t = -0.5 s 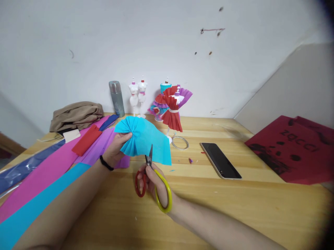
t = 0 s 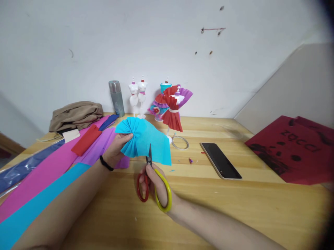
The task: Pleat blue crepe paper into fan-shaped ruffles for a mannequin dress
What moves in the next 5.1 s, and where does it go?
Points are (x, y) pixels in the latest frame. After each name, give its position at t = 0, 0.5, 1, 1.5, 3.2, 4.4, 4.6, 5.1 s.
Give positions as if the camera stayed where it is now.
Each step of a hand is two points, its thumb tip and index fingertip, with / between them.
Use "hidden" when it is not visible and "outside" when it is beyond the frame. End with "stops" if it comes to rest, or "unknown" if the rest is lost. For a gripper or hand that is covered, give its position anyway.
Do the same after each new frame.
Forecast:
pleated blue crepe paper: (144, 137) (144, 138) (147, 142) (147, 143) hidden (151, 147) (151, 147) (143, 140)
scissors with red and yellow handles: (151, 177) (151, 177) (151, 173) (154, 169) (158, 161) (159, 162) (158, 163) (163, 182)
left hand: (137, 133)/(140, 123) (137, 133)/(141, 126) (141, 137)/(146, 130) (143, 138)/(147, 130) unknown
right hand: (148, 164)/(142, 173) (145, 164)/(142, 175) (148, 162)/(141, 170) (151, 157)/(145, 167) (156, 152)/(151, 168) (153, 152)/(152, 166) (153, 153)/(151, 166) (147, 186)/(160, 189)

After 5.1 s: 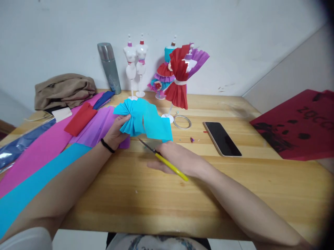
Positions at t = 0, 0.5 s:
scissors with red and yellow handles: (163, 160) (157, 171)
right hand: (147, 164)/(160, 166) (160, 172)/(154, 160)

